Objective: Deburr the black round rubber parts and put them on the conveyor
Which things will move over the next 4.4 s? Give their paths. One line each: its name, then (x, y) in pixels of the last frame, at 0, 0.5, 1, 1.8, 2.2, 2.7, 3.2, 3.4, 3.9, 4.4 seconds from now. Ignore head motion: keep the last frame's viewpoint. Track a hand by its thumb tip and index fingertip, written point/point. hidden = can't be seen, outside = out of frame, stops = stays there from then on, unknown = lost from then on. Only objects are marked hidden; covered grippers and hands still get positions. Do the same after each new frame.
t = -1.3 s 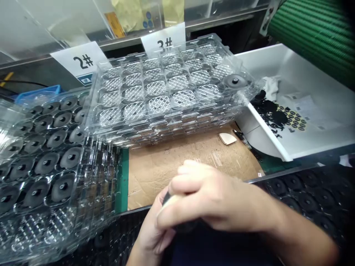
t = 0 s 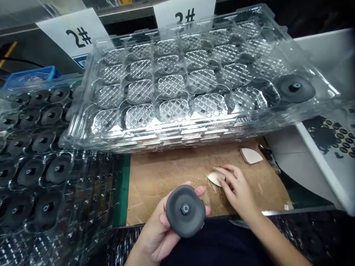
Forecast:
black round rubber part: (185, 211) (190, 210) (189, 245) outside outside outside outside outside outside outside
cream wedge-shaped sponge: (215, 178) (219, 161) (171, 252) (173, 231) (204, 202) (151, 241) (191, 199) (193, 199) stops
left hand: (169, 217)/(189, 185) (171, 216)/(192, 186) (185, 255)/(193, 205) outside/(171, 224) outside/(143, 240) outside/(154, 241) outside/(134, 240) outside/(140, 242) outside outside/(165, 224)
right hand: (220, 179)/(214, 170) (222, 164)/(218, 156) outside outside/(164, 256) (206, 201)/(200, 195) outside (191, 201)/(185, 197) (195, 200)/(187, 190) (224, 251)/(217, 245) outside

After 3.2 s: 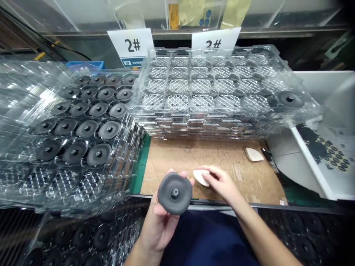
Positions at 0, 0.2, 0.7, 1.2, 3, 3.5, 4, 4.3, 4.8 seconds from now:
black round rubber part: (175, 194) (176, 194) (213, 199) (217, 206) outside hidden hidden hidden hidden
left hand: (160, 207)/(170, 175) (152, 199)/(176, 174) (214, 216)/(191, 171) (224, 225)/(195, 165) outside outside unknown
right hand: (204, 173)/(198, 171) (207, 173)/(200, 167) (232, 194)/(227, 189) (229, 214)/(220, 204) unknown

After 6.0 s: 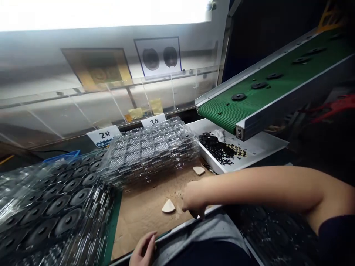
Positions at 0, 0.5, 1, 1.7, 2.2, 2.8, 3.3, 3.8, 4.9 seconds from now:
black round rubber part: (194, 211) (213, 205) (191, 200) (170, 189) (171, 188) (171, 189) (170, 189) (155, 206) (133, 208)
cream wedge-shaped sponge: (169, 206) (169, 206) (169, 206) (169, 206) (169, 206) (169, 206) (169, 206) hidden (134, 196)
left hand: (154, 239)/(156, 234) outside outside/(155, 256) (123, 200)/(115, 199) (120, 187)/(108, 187) (119, 188)/(109, 186) (122, 192)/(113, 189) (151, 212)/(151, 201) (126, 214)/(131, 205)
right hand: (174, 196)/(174, 193) (204, 202)/(203, 196) (200, 199)/(188, 205) (173, 195)/(167, 185) (174, 194)/(167, 184) (173, 194)/(167, 184) (172, 193)/(167, 184) (151, 234)/(150, 194) (137, 198)/(133, 194)

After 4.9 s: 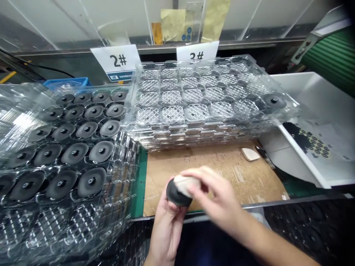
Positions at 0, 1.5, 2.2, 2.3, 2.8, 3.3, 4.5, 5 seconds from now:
black round rubber part: (179, 192) (236, 206) (231, 203) (225, 204) (209, 197) (210, 209) (218, 205) (210, 197)
cream wedge-shaped sponge: (187, 185) (232, 173) (240, 186) (236, 196) (221, 193) (207, 193) (239, 227) (229, 221)
left hand: (169, 198)/(169, 180) (238, 203)/(236, 191) (232, 202)/(224, 182) (227, 202)/(219, 183) (200, 197)/(198, 179) (211, 205)/(202, 183) (218, 212)/(204, 181) (206, 202)/(195, 175)
right hand: (193, 190)/(184, 180) (246, 176)/(232, 177) (255, 194)/(235, 193) (253, 199)/(235, 193) (225, 187)/(217, 186) (223, 206)/(207, 200) (250, 224)/(232, 221) (238, 213)/(221, 210)

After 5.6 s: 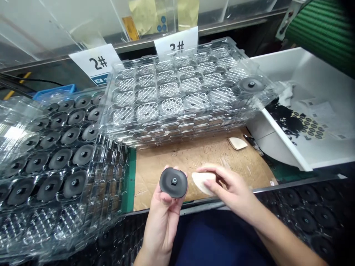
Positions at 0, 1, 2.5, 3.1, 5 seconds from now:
black round rubber part: (174, 183) (166, 183) (174, 194) (179, 203) (181, 206)
cream wedge-shaped sponge: (204, 182) (207, 202) (212, 184) (183, 216) (187, 225)
left hand: (164, 191)/(164, 169) (153, 189)/(159, 169) (162, 202)/(166, 178) (179, 207)/(171, 180) (183, 208)/(176, 176)
right hand: (202, 184)/(194, 175) (203, 201)/(195, 202) (212, 183)/(205, 181) (180, 222)/(168, 224) (194, 225)/(173, 221)

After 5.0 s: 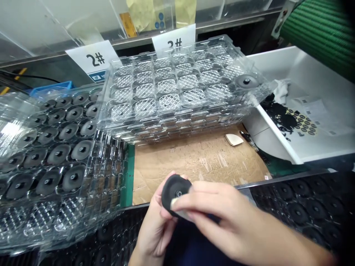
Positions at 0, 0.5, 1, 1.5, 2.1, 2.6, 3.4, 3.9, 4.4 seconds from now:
black round rubber part: (177, 196) (173, 191) (169, 187) (165, 183) (162, 180) (166, 184) (177, 199) (180, 206) (175, 196)
cream wedge-shaped sponge: (182, 210) (169, 190) (178, 163) (190, 164) (184, 166) (190, 170) (197, 177) (172, 192) hidden
right hand: (189, 210)/(169, 206) (179, 199)/(166, 202) (183, 166)/(172, 167) (191, 169)/(189, 160) (180, 169)/(174, 165) (167, 192)/(154, 188) (201, 173)/(195, 169) (182, 200)/(172, 208) (181, 196)/(164, 192)

